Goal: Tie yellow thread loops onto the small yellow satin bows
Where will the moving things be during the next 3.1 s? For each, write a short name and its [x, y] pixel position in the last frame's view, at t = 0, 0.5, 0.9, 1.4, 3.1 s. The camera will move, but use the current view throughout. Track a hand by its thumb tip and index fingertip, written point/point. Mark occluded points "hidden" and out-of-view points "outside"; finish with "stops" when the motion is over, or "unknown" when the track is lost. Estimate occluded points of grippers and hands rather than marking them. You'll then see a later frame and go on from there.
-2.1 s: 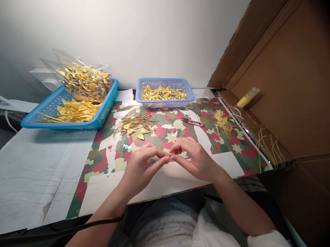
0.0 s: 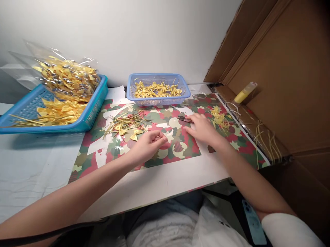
pink thread snips: [187, 120] [185, 122] [183, 120] [180, 126] [207, 114]
thin yellow thread: [167, 138] [168, 127] [170, 125] [171, 124] [123, 111]
left hand: [169, 137]/[162, 144] [169, 125]/[163, 133] [169, 124]/[166, 130] [170, 123]/[166, 129] [118, 105]/[114, 117]
right hand: [185, 128]/[185, 123] [184, 123]/[186, 122] [185, 120]/[183, 121] [181, 126]/[181, 128] [206, 118]/[206, 117]

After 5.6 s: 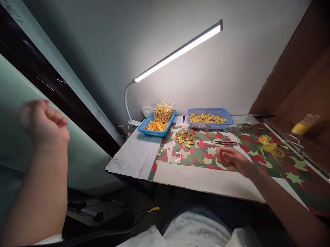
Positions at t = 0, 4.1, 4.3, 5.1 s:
left hand: [58, 118]/[54, 115] [144, 116]/[144, 115] [202, 126]/[204, 140] [194, 131]/[188, 140]
right hand: [219, 153]/[221, 160] [210, 148]/[208, 153] [199, 132]/[199, 138] [197, 150]/[197, 154]

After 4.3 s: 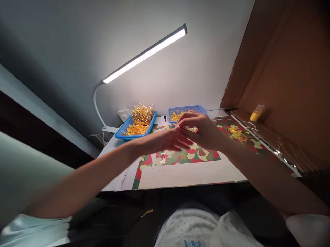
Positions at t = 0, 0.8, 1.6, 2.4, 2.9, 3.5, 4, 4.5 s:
thin yellow thread: hidden hidden [189, 133] [195, 134] [195, 135] [196, 131] [198, 132] [197, 135]
left hand: [179, 125]/[183, 137] [175, 131]/[171, 140] [188, 132]/[186, 140] [195, 132]/[195, 139] [192, 136]/[190, 145] [193, 136]/[192, 137] [193, 132]/[194, 140] [195, 134]/[198, 142]
right hand: [177, 130]/[178, 136] [180, 149]/[181, 152] [192, 131]/[191, 135] [197, 131]/[195, 134] [199, 129]/[198, 132] [198, 128]/[197, 131] [202, 129]/[202, 129] [200, 128]/[200, 133]

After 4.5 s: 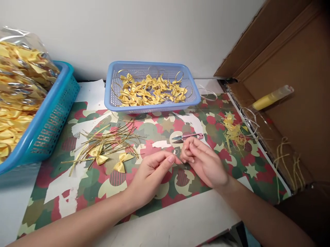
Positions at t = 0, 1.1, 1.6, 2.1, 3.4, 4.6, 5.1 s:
left hand: [175, 156]/[178, 168] [179, 158]/[176, 174] [176, 154]/[175, 170] [176, 155]/[177, 161] [176, 158]/[172, 173] [178, 155]/[174, 167] [177, 158]/[172, 169]
right hand: [188, 145]/[184, 149] [177, 160]/[186, 164] [189, 148]/[187, 151] [193, 145]/[191, 149] [180, 156]/[181, 160] [184, 150]/[184, 155] [180, 156]/[181, 161]

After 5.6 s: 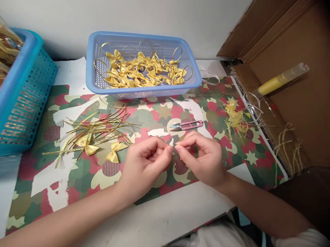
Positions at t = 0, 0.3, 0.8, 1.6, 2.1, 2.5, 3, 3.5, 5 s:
left hand: [172, 148]/[167, 161] [172, 148]/[167, 162] [172, 147]/[167, 161] [171, 147]/[167, 161] [172, 147]/[168, 161] [174, 149]/[171, 162] [172, 145]/[172, 156] [175, 149]/[177, 159] [172, 146]/[167, 159]
right hand: [178, 146]/[179, 152] [178, 145]/[179, 153] [178, 145]/[179, 154] [178, 146]/[179, 154] [177, 147]/[180, 155] [178, 146]/[179, 153] [179, 139]/[173, 135] [177, 145]/[177, 151] [171, 150]/[174, 149]

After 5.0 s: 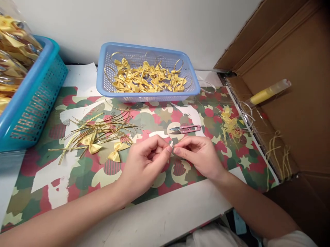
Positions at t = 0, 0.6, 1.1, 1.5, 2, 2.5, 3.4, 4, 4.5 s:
right hand: [171, 150]/[174, 150] [169, 152]/[173, 150] [170, 151]/[173, 150] [170, 150]/[173, 150] [170, 151]/[173, 150] [169, 150]/[173, 150] [179, 142]/[180, 140] [174, 147]/[175, 153] [176, 143]/[178, 152]

